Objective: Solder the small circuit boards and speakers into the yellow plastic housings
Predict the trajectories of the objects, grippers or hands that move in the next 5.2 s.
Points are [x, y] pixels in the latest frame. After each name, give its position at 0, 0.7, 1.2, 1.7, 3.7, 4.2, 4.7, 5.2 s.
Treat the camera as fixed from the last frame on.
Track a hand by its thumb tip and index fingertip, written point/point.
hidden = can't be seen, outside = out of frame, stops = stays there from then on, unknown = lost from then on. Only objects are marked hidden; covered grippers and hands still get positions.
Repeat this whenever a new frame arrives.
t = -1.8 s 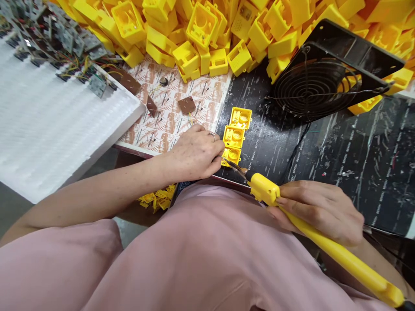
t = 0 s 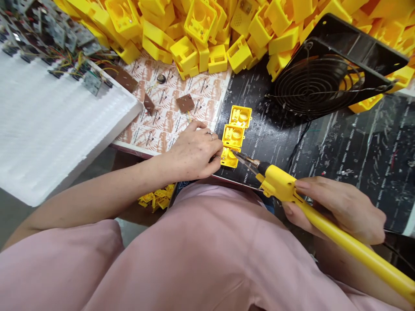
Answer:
yellow soldering gun: [311, 213] [313, 211] [313, 201] [311, 202] [294, 166] [244, 145] [322, 176] [329, 192]
yellow plastic housing: [229, 157] [229, 157] [228, 156] [224, 156] [221, 162] stops
small round speaker: hidden hidden hidden hidden [195, 131] [207, 129] hidden hidden
left hand: [218, 154]/[213, 158] [215, 157]/[214, 154] [212, 147]/[214, 151] [216, 146]/[217, 148] [188, 124]/[187, 127] [198, 130]/[204, 129] [215, 137]/[216, 144] [222, 141]/[220, 145]
right hand: [284, 199]/[289, 183] [285, 189]/[287, 177] [284, 186]/[316, 171] [285, 185]/[310, 167] [265, 164]/[260, 155] [242, 146]/[226, 142] [309, 174]/[352, 135] [307, 173]/[325, 155]

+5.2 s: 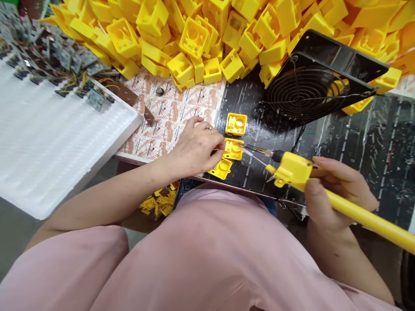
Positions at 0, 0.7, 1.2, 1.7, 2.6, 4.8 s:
yellow soldering gun: [324, 195] [298, 194] [297, 193] [296, 193] [314, 193] [324, 189]
yellow plastic housing: [236, 124] [236, 124] [236, 124] [236, 124] [236, 124] [236, 134]
left hand: [220, 148]/[219, 151] [225, 137]/[222, 143] [229, 138]/[223, 142] [229, 139]/[223, 142] [227, 141]/[230, 132] [226, 152]/[222, 155]
right hand: [303, 176]/[318, 159] [269, 182]/[282, 185] unknown

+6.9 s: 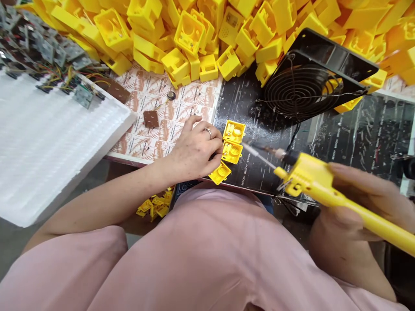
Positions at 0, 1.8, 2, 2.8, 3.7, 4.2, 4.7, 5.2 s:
yellow soldering gun: hidden hidden [287, 160] [317, 166] [292, 180] [309, 179] [313, 174] [309, 180]
small round speaker: [171, 95] [171, 95] [171, 95] [213, 133] hidden hidden hidden hidden
left hand: [219, 149]/[216, 154] [167, 118]/[168, 119] [185, 124]/[193, 117] [206, 128]/[211, 126] [220, 128]/[219, 130] [223, 127]/[220, 129] [219, 128]/[221, 121] [220, 136]/[217, 140]

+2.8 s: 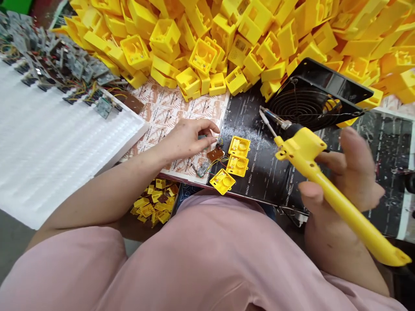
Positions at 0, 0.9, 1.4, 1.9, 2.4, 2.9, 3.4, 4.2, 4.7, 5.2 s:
yellow soldering gun: [319, 180] [296, 192] [312, 191] [316, 187] [312, 193] [301, 193] [310, 193] [349, 209] [333, 197] [315, 180]
yellow plastic housing: [222, 181] [222, 181] [222, 181] [222, 181] [222, 181] [222, 181] [222, 181] [175, 201] hidden hidden
left hand: [213, 138]/[217, 137] [226, 139]/[225, 140] [229, 138]/[225, 139] [226, 139]/[227, 132] [226, 146]/[223, 150] [227, 146]/[223, 149] [226, 145]/[223, 148] [191, 199]/[190, 192] [223, 87]/[209, 69] [216, 160]/[226, 137]
right hand: [302, 180]/[338, 140] [269, 179]/[283, 180] [283, 179]/[292, 181] [288, 178]/[323, 157] [287, 187]/[305, 174] [270, 186]/[284, 187] [282, 187]/[289, 187] [325, 192]/[362, 181] [306, 181]/[328, 174] [285, 183]/[288, 166]

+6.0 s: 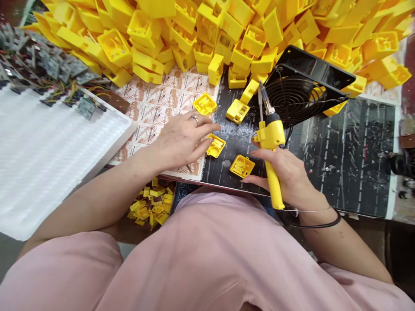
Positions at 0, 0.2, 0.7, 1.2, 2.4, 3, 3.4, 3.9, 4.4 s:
yellow soldering gun: [271, 155] [260, 162] [259, 162] [277, 153] [273, 155] [269, 156] [270, 156] [269, 153] [256, 162]
yellow plastic housing: [243, 166] [242, 163] [232, 168] stops
yellow plastic housing: [215, 146] [215, 147] [231, 149] stops
yellow plastic housing: [205, 105] [205, 105] [205, 105] [216, 115] [227, 132] stops
yellow plastic housing: [214, 111] [225, 107] stops
bunch of wired brown circuit boards: [115, 101] [115, 101] [115, 101] [115, 101] hidden [110, 96] [43, 49] outside [180, 78]
left hand: [214, 140]/[219, 131] [206, 150]/[220, 139] [219, 140]/[226, 131] [224, 117]/[210, 112] [128, 102]/[122, 91] [140, 94]/[127, 97] outside/[15, 35] outside [179, 62]/[176, 57]
right hand: [241, 180]/[245, 157] [245, 174]/[242, 161] [237, 180]/[241, 161] [245, 169]/[253, 154] [247, 165]/[252, 155] [248, 165]/[247, 158] [249, 164]/[249, 156] [249, 162]/[248, 154] [237, 178]/[237, 165]

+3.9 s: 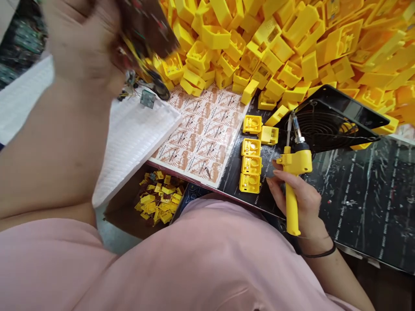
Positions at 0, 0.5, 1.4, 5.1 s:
yellow soldering gun: [292, 175] [277, 181] [301, 193] [317, 241]
bunch of wired brown circuit boards: [148, 35] [224, 97] [224, 113] [224, 113]
left hand: [154, 6]/[159, 30] [234, 90]/[227, 82] [220, 166]/[212, 157] [237, 176]/[232, 182]
right hand: [269, 179]/[271, 172] [254, 193]/[258, 181] [273, 194]/[276, 189] [285, 226]/[295, 229]

